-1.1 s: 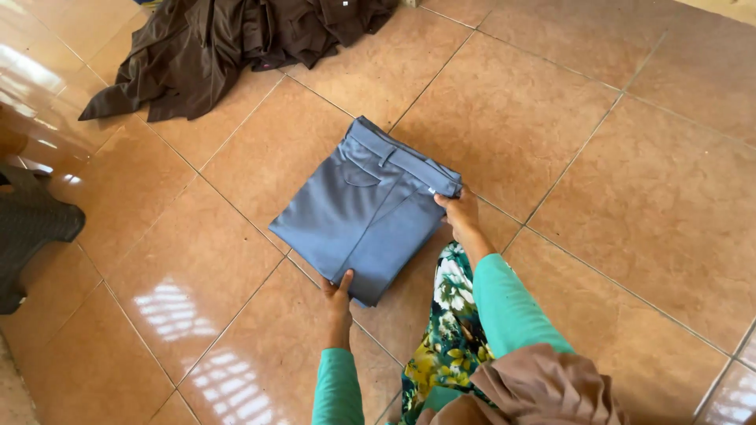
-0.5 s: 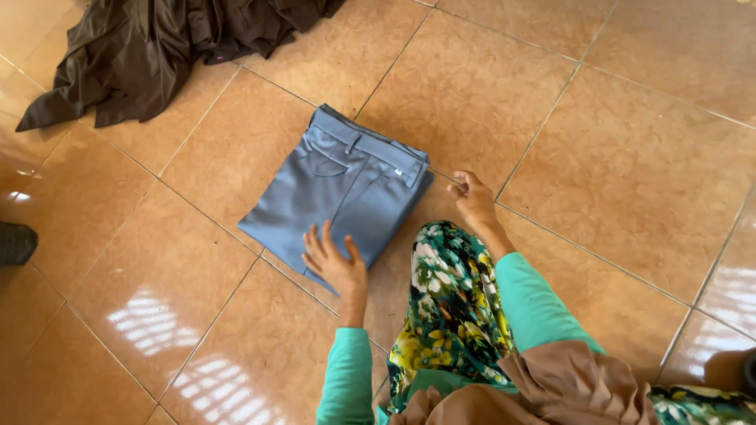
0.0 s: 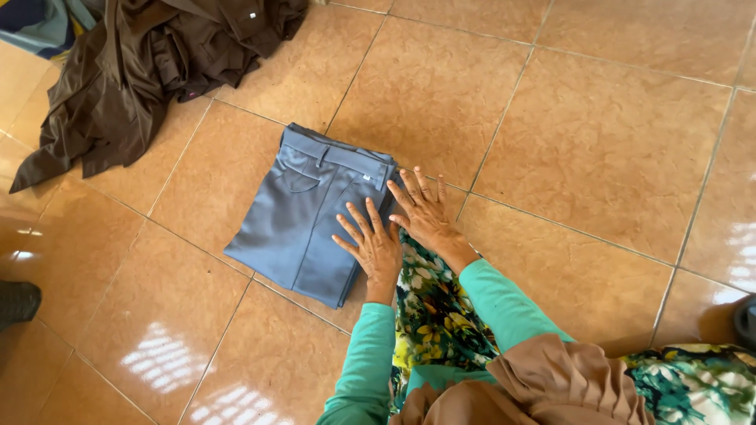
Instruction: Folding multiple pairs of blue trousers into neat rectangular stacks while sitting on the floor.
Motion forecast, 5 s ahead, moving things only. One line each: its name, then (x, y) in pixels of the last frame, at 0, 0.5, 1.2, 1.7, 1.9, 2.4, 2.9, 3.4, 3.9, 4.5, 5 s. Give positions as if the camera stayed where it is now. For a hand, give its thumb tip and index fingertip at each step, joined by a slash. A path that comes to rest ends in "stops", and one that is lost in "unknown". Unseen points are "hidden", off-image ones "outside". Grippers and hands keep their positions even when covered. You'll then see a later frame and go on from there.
left hand: (393, 221)/(368, 200) (517, 213)/(510, 178) (742, 307)/outside outside outside outside outside outside outside outside outside
right hand: (391, 215)/(388, 181) (526, 211)/(547, 182) outside outside outside outside outside outside outside outside outside

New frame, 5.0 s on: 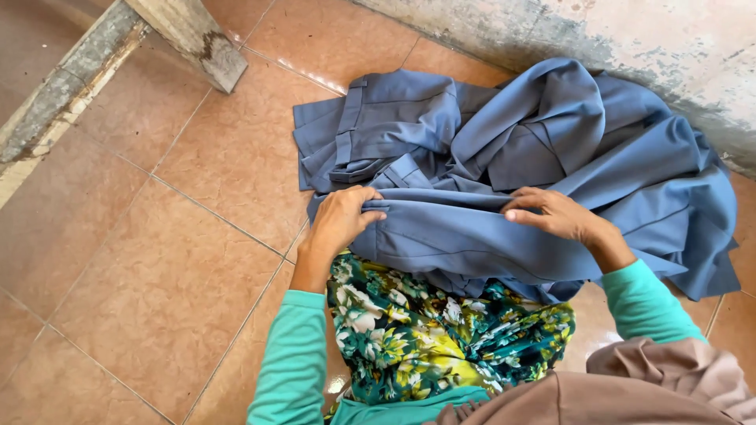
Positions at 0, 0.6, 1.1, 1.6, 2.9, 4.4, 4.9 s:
blue trousers: (555, 218) (453, 95) (382, 178) (275, 254) (164, 392) outside outside
left hand: (381, 217)/(380, 204) (275, 95)/(270, 80) (254, 296)/(259, 299) (190, 396)/(194, 401) (177, 417)/(203, 403) outside outside/(199, 410)
right hand: (500, 217)/(501, 218) (507, 16)/(520, 29) (369, 209)/(372, 215) (294, 287)/(299, 288) (272, 343)/(280, 344) (267, 287)/(271, 279) (110, 381)/(104, 347)

